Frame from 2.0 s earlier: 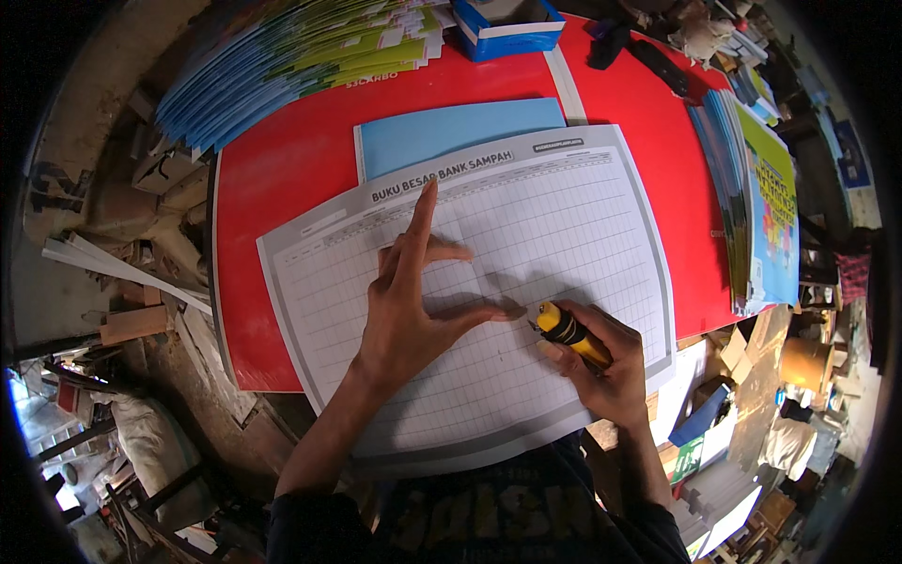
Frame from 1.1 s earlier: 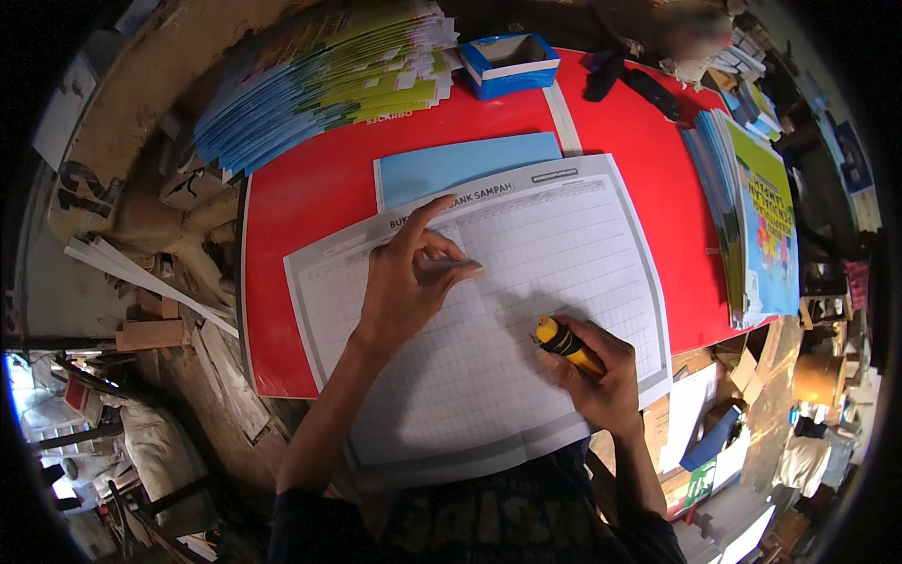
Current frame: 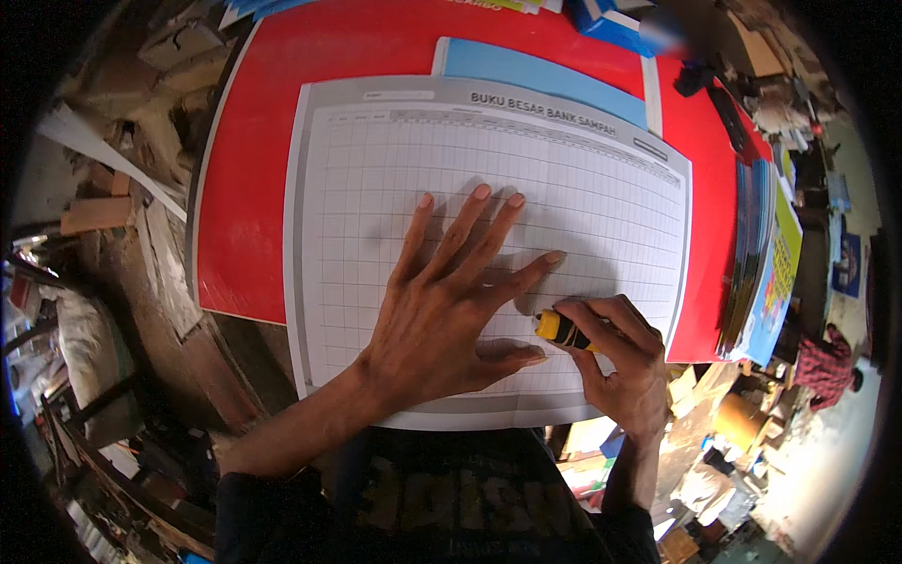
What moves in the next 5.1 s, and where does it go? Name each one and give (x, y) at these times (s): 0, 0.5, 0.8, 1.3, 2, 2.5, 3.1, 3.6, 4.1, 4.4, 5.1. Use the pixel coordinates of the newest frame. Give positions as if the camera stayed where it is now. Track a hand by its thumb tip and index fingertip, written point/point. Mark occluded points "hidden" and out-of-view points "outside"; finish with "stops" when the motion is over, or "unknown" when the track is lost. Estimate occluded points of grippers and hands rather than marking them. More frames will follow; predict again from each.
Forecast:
yellow and black utility knife: (571, 333) (569, 337) (582, 326) (585, 317) (571, 335) (544, 346) (574, 335) (567, 339) (558, 346) (697, 281) hidden
blue and green ledger booklet: (507, 247) (507, 247) (507, 247) (507, 247) (507, 247) (507, 247) (507, 247) (507, 247) (507, 247) (505, 261) (614, 205)
right hand: (569, 346)/(562, 307) (576, 342)/(558, 308) (557, 339)/(569, 293) (557, 338)/(564, 292) (574, 345)/(565, 306) (555, 354)/(536, 318) (558, 351)/(558, 311) (557, 356)/(549, 316) (557, 362)/(546, 331) (679, 277)/(699, 252) (700, 260)/(708, 252)

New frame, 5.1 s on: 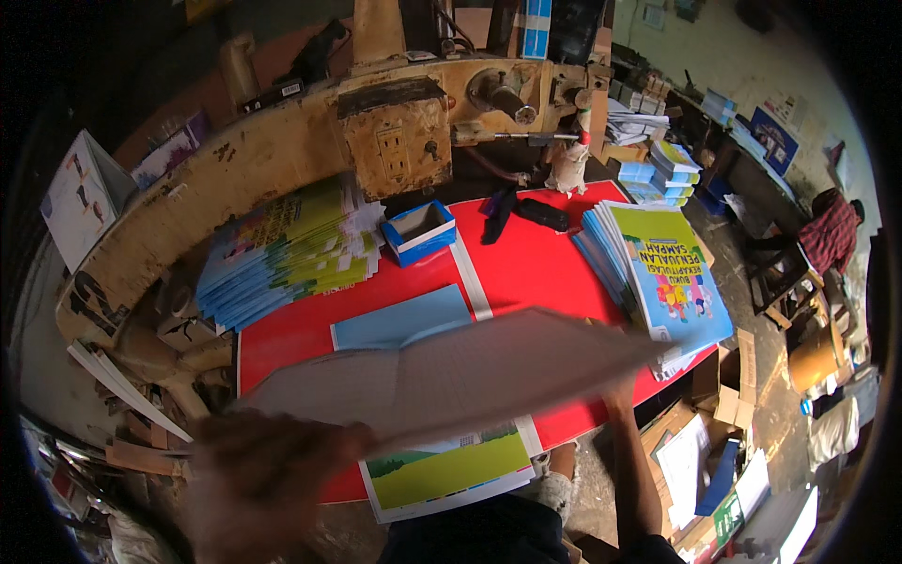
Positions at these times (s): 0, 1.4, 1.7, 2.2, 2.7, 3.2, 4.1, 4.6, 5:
yellow and black utility knife: hidden (466, 395) (459, 396) (459, 405) (452, 394) (442, 409) (470, 358) stops
blue and green ledger booklet: (430, 374) (436, 431) stops
left hand: (312, 462)/(319, 430) (445, 426)/(431, 365) (450, 428)/(434, 365) (448, 427)/(413, 347) (446, 435)/(407, 344) (439, 433)/(402, 342) (425, 414)/(430, 392) (420, 411)/(400, 398) (415, 409)/(402, 400)
right hand: (583, 337)/(592, 323) (467, 412)/(447, 383) (460, 414)/(439, 387) (462, 417)/(440, 395) (450, 409)/(436, 384) (446, 417)/(425, 397) (453, 365)/(455, 354) stops

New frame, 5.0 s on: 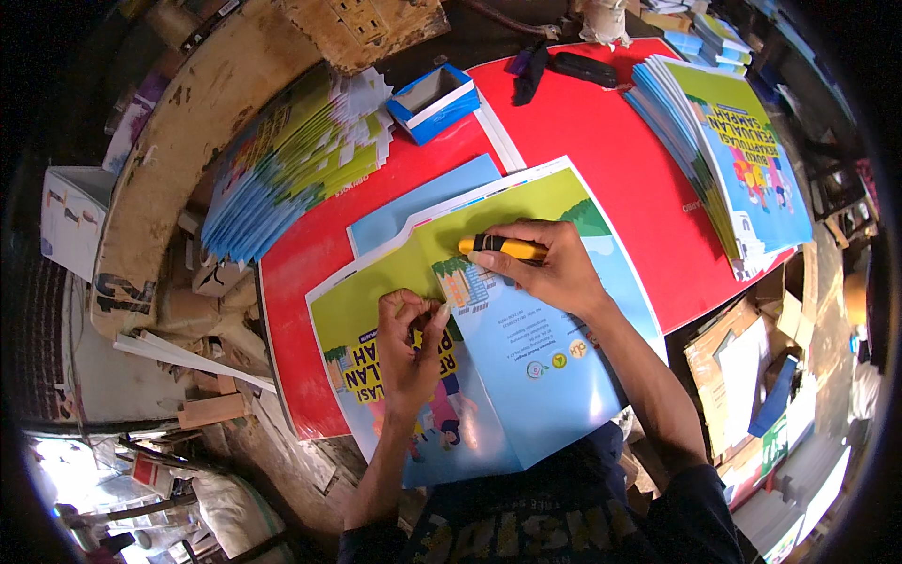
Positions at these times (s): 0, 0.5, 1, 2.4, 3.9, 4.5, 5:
yellow and black utility knife: (502, 248) (507, 243) (487, 252) (492, 255) (467, 267) (463, 269) (534, 362)
left hand: (444, 313)/(427, 303) (449, 315)/(444, 296) (427, 313)/(418, 314) (445, 318)/(434, 299) (420, 154)/(404, 160) (398, 200)/(389, 168) (514, 407)/(491, 320)
right hand: (480, 259)/(488, 242) (478, 261)/(482, 238) (468, 271)/(468, 253) (473, 268)/(480, 244) (467, 345)/(469, 229) (463, 308)/(457, 248) (546, 373)/(530, 341)

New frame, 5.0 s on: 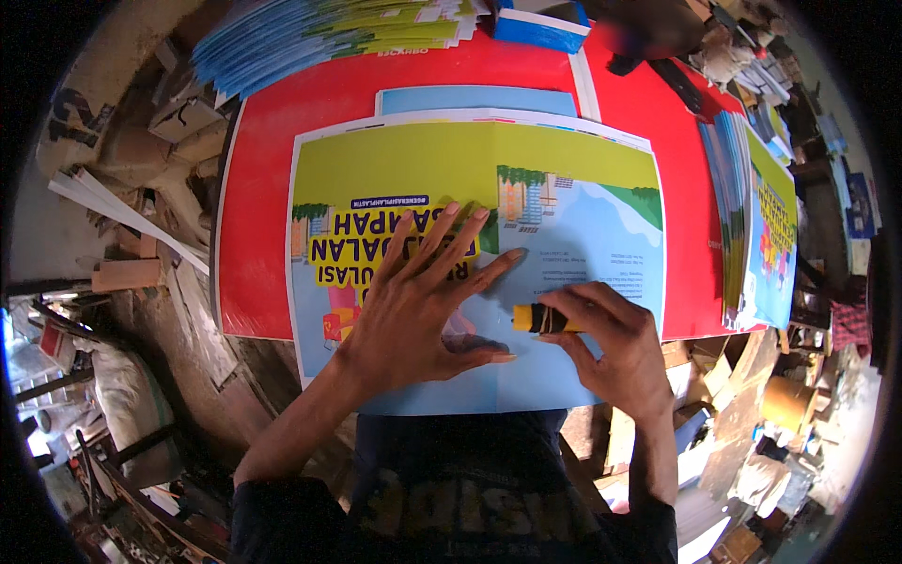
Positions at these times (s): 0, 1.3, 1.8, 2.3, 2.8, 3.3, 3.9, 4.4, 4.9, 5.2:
yellow and black utility knife: (548, 319) (595, 269) stops
blue and green ledger booklet: (486, 261) (486, 261) (485, 262) (474, 275) (474, 281) (477, 282) (474, 287) (479, 274) (501, 254) (499, 261)
left hand: (504, 360)/(515, 257) (516, 357)/(520, 249) (259, 336)/(251, 326) (318, 364)/(304, 333) (351, 346)/(342, 316) (359, 339)/(352, 313) (365, 333)/(361, 312) (357, 310)/(354, 293) (434, 28)/(446, 12) (525, 2)/outside
right hand: (553, 335)/(557, 296) (574, 291)/(587, 251) (516, 322)/(521, 314) (522, 316)/(527, 304) (521, 322)/(527, 308) (516, 333)/(523, 318) (522, 323)/(525, 310) (537, 303)/(524, 304) (525, 306)/(526, 297) (515, 303)/(518, 297)

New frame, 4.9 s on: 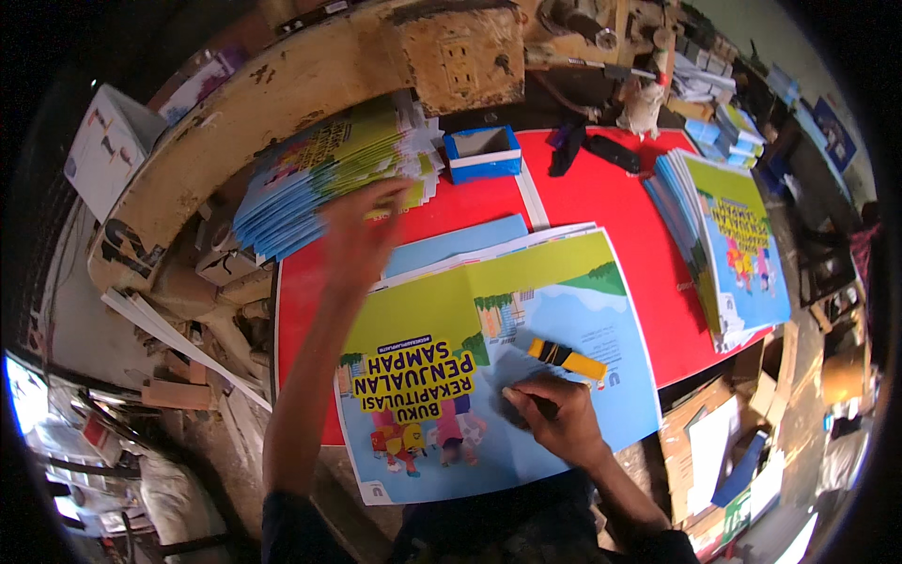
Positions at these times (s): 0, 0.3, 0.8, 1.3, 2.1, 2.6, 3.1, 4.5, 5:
yellow and black utility knife: (567, 360) (567, 360) (571, 346) (654, 285) (661, 294) stops
blue and green ledger booklet: (490, 362) (489, 368) (489, 368) (433, 383) (376, 407) (312, 195) (324, 162) stops
left hand: (400, 198)/(404, 183) (465, 143)/(474, 131) (501, 447)/(505, 395) (319, 429)/(317, 400) (263, 442)/(234, 344) (266, 246)/(281, 201) (356, 208)/(327, 166) (451, 345)/(412, 294) (443, 335)/(414, 293)
right hand: (519, 398)/(518, 391) (509, 397)/(512, 392) (562, 351)/(569, 321) (608, 294)/(634, 256) (481, 426)/(444, 394) (531, 352)/(536, 323) (541, 347)/(554, 318) (711, 326)/(738, 315) (729, 317)/(743, 298)

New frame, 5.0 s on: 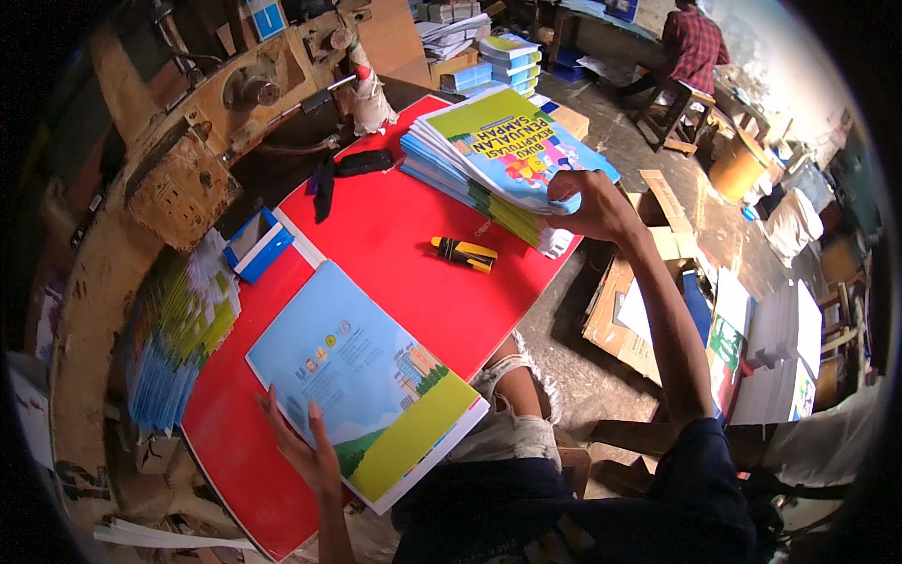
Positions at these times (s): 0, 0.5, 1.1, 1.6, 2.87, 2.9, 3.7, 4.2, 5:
bunch of blue and green booklets: (514, 148) (515, 142) (535, 221) (299, 347) (348, 380) (337, 377) (314, 401) stops
blue and green ledger booklet: hidden hidden hidden (297, 353) (333, 407) (336, 415) (374, 414) (373, 404) (350, 418)
left hand: (310, 406)/(273, 387) (318, 408)/(278, 390) (546, 243)/(535, 202) (240, 377)/(240, 368) (335, 447)/(275, 441) (324, 453)/(274, 448) (380, 456)/(386, 422) (328, 455)/(318, 442) (286, 486)/(254, 473)
right hand: (550, 222)/(553, 196) (561, 207)/(553, 189) (662, 262)/(721, 211) (447, 341)/(440, 314) (408, 399)/(377, 339) (402, 409)/(369, 355) (386, 491)/(374, 413) (426, 388)/(410, 326) (403, 504)/(374, 472)

